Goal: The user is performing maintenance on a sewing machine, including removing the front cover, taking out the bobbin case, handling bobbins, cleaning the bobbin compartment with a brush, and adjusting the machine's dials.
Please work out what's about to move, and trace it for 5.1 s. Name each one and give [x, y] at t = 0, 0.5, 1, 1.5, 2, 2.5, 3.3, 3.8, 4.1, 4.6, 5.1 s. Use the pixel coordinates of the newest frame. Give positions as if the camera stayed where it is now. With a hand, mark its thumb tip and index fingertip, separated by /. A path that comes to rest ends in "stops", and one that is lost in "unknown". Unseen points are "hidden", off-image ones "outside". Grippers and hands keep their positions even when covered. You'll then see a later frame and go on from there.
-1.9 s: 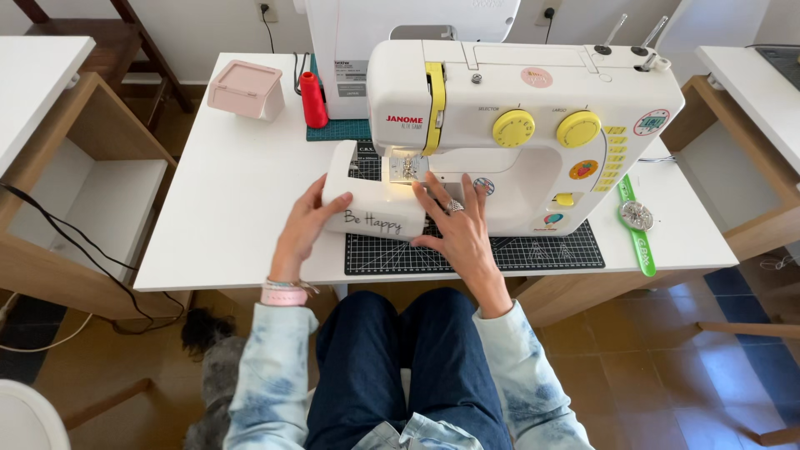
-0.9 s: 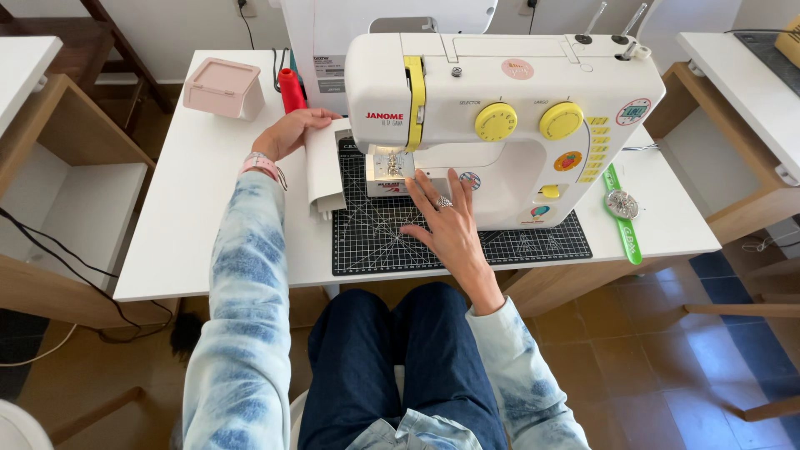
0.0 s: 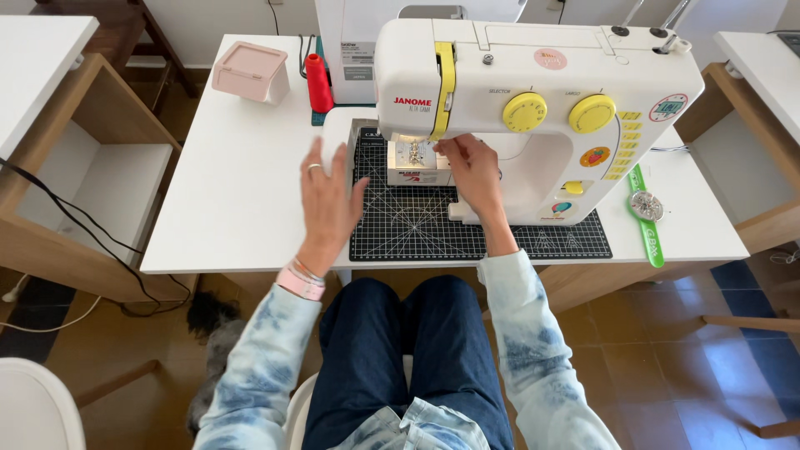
left hand: [366, 177]/[345, 145] [416, 147]/[402, 154] [417, 146]/[406, 152] [417, 153]/[408, 155] [415, 154]/[412, 154] [415, 157]/[406, 160] [416, 157]/[406, 160] [420, 175]/[418, 174] [413, 202]/[415, 204] [372, 230]/[384, 204] [401, 161]/[402, 150]
right hand: [443, 140]/[436, 142] [430, 136]/[425, 146] [432, 139]/[438, 133] [430, 153]/[443, 137] [423, 154]/[432, 146] [417, 156]/[421, 150] [433, 173]/[431, 165] [441, 239]/[438, 237] [443, 232]/[442, 236] [415, 180]/[416, 181] [423, 157]/[423, 153]

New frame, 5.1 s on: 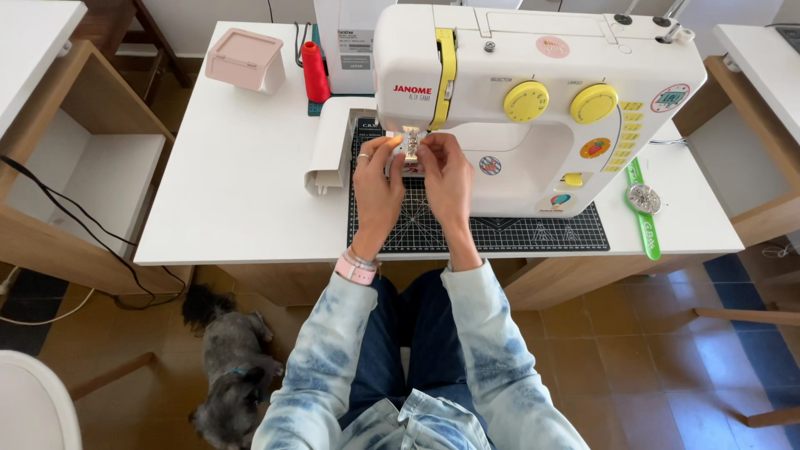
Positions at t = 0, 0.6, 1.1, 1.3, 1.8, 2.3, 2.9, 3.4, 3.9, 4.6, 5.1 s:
left hand: [399, 152]/[401, 140] [415, 148]/[411, 147] [396, 185]/[395, 177] [391, 182]/[387, 168] [393, 163]/[384, 148] [389, 178]/[383, 162] [383, 189]/[385, 174] [328, 128]/[323, 120] [391, 148]/[382, 157] [400, 175]/[400, 173] [412, 178]/[405, 170]
right hand: [422, 147]/[422, 144] [421, 142]/[434, 134] [423, 181]/[431, 172] [430, 182]/[432, 175] [463, 149]/[464, 143] [464, 148]/[462, 148] [404, 192]/[394, 183] [416, 182]/[415, 178] [409, 191]/[408, 187] [407, 169]/[422, 187] [446, 177]/[442, 157]

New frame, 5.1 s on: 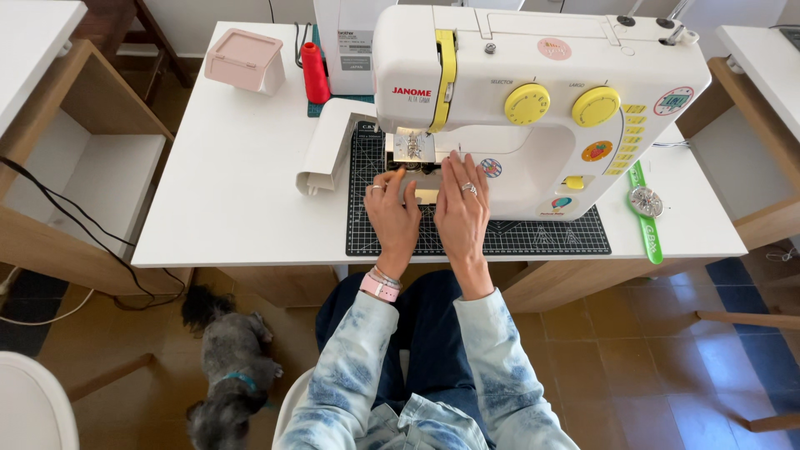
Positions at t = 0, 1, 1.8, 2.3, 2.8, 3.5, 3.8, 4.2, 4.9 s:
metal bobbin case: hidden [410, 189] [393, 201] [373, 201] [383, 198] [411, 208] [412, 205] [389, 190] [371, 185]
small clear bobbin: hidden hidden [435, 192] [537, 185] [523, 194] hidden hidden hidden hidden
left hand: [412, 180]/[405, 172] [416, 197]/[410, 200] [385, 200]/[386, 201] [359, 198]/[369, 196] [368, 198]/[376, 196] [401, 210]/[405, 216] [403, 207]/[407, 210] [377, 193]/[383, 199] [361, 188]/[368, 192]
right hand: [446, 180]/[442, 160] [427, 193]/[408, 167] [429, 199]/[431, 181] [533, 191]/[538, 172] [522, 196]/[522, 181] [426, 206]/[405, 195] [424, 202]/[418, 205] [426, 209]/[421, 218] [455, 212]/[455, 218]

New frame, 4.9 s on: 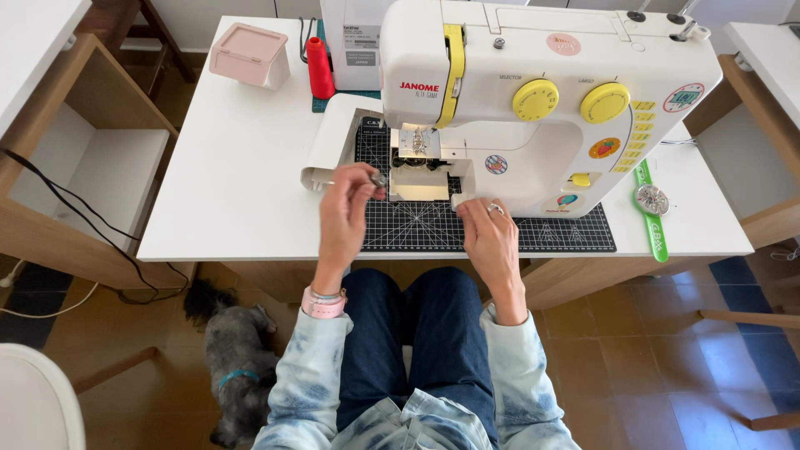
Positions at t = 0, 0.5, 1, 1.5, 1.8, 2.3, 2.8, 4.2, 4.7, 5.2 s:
left hand: [367, 183]/[374, 186] [380, 203]/[374, 207] [414, 169]/[408, 168] [405, 164]/[398, 162] [397, 156]/[398, 161] [397, 169]/[411, 161] [402, 159]/[399, 166] [400, 162]/[396, 165] [404, 165]/[394, 164] [414, 179]/[411, 179]
right hand: [461, 207]/[461, 214] [427, 209]/[415, 196] [410, 223]/[411, 218] [427, 166]/[433, 171] [436, 164]/[432, 173] [433, 173]/[424, 165] [445, 170]/[446, 171] [423, 161]/[432, 162] [422, 164]/[434, 162] [422, 178]/[427, 168]

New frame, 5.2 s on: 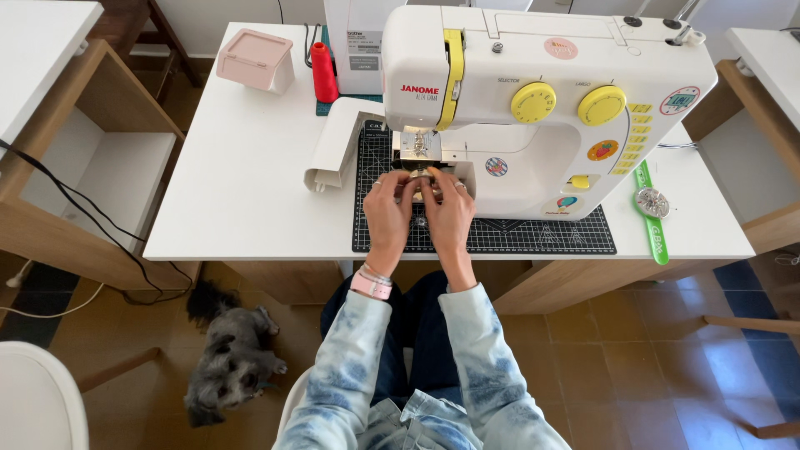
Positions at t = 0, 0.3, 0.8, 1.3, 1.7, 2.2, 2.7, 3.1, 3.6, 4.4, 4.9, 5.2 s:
dark shuttle retaining ring: [421, 176] [429, 186] [424, 186] [424, 185] [428, 189] [421, 199] [412, 214] [442, 211] [441, 212] [434, 193] stops
left hand: [416, 180]/[413, 180] [424, 195]/[422, 190] [420, 174]/[427, 179] [433, 186]/[428, 190] [379, 165]/[383, 163] [403, 205]/[409, 174] [408, 180]/[431, 194] [400, 187]/[413, 175] [423, 165]/[425, 176] [383, 190]/[382, 194] [396, 200]/[395, 204] [408, 198]/[402, 193]
right hand: [424, 180]/[429, 170] [432, 187]/[430, 179] [432, 185]/[425, 180] [435, 187]/[427, 182] [439, 188]/[435, 181] [426, 195]/[427, 188] [418, 216]/[411, 211] [453, 217]/[442, 212] [442, 221]/[438, 216] [436, 201]/[432, 201] [420, 219]/[418, 212] [431, 204]/[429, 197]

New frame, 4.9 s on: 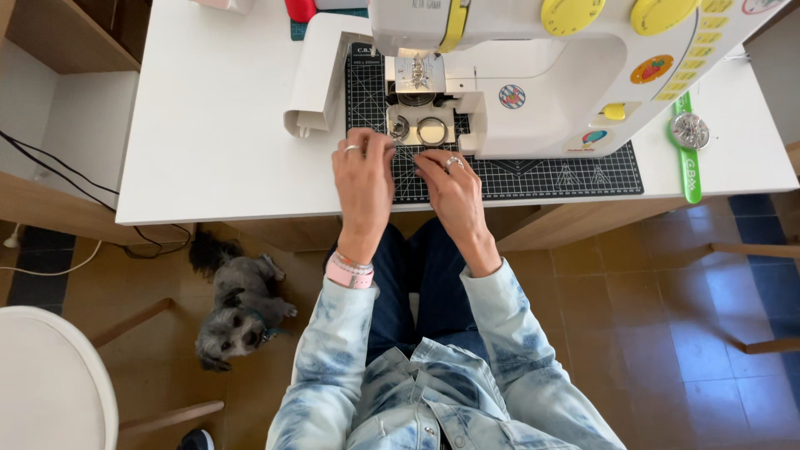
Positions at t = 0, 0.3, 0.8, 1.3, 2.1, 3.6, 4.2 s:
metal bobbin case: [379, 150] [379, 150] [379, 150] [379, 150] [380, 150] hidden [354, 147]
silver crescent shuttle hook: [399, 127] [400, 126] [406, 167] [394, 167] stops
dark shuttle retaining ring: [431, 130] [430, 130] [434, 154] hidden hidden hidden hidden
left hand: [389, 145]/[388, 149] [404, 139]/[396, 134] [406, 177]/[401, 171] [394, 173]/[390, 165] [381, 154]/[378, 135] [390, 89]/[390, 90] [281, 52]/[268, 23]
right hand: [418, 165]/[416, 158] [431, 147]/[428, 138] [443, 152]/[435, 146] [394, 146]/[411, 124] [427, 135]/[440, 130] [410, 119]/[406, 94] [414, 119]/[405, 101]

